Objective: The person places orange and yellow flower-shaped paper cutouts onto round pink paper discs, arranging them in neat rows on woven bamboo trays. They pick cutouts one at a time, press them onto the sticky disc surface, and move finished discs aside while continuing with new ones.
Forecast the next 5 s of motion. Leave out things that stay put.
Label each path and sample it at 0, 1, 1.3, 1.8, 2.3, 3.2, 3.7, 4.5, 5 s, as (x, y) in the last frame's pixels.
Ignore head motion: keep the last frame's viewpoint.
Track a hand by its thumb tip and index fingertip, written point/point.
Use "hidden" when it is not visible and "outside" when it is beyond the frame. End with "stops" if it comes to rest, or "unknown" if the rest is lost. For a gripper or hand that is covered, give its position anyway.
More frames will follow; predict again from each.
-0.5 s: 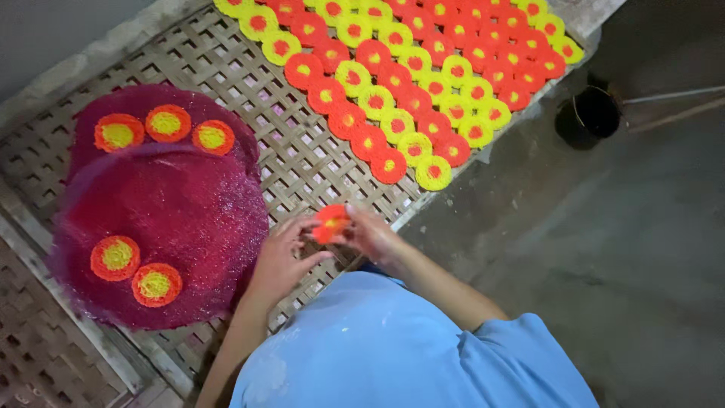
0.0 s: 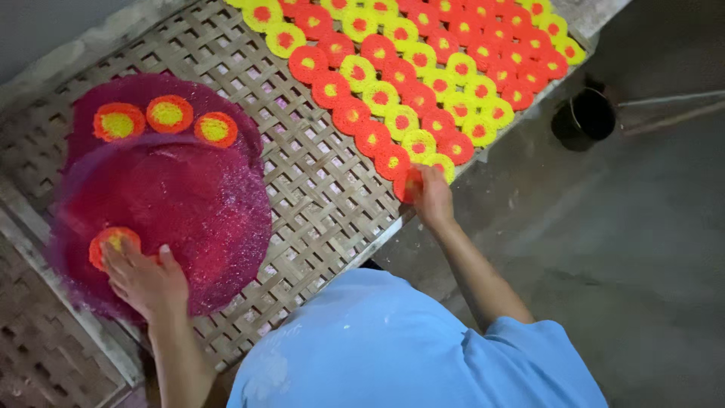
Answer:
orange flower cutout with yellow center: (408, 185) hidden hidden (387, 171) stops
orange flower cutout with yellow center: (167, 214) (185, 104) outside outside stops
orange flower cutout with yellow center: (113, 246) (160, 262) (171, 266) (141, 198) (220, 25) (219, 12) stops
round pink disc: (165, 229) (134, 207) (116, 173) (116, 173) (132, 173) (319, 5) (390, 27) stops
orange flower cutout with yellow center: hidden hidden hidden hidden hidden (202, 163) (205, 157) (247, 147) (252, 50)
orange flower cutout with yellow center: hidden hidden hidden hidden hidden (113, 161) (113, 161) (113, 161) (139, 167)
left hand: (166, 246)/(118, 234) (191, 217)/(148, 206) (181, 271)/(149, 272) (155, 196)/(154, 203) (257, 171)/(208, 141) (161, 125)/(135, 107) (180, 144)/(156, 120) (251, 160)/(240, 151) (148, 177)/(120, 168)
right hand: (412, 185)/(414, 164) (187, 98)/(175, 96) outside (178, 42)/(177, 35) (215, 28)/(210, 8) (385, 1)/outside (361, 59)/(369, 34) (250, 130)/(247, 149) (248, 41)/(244, 19)

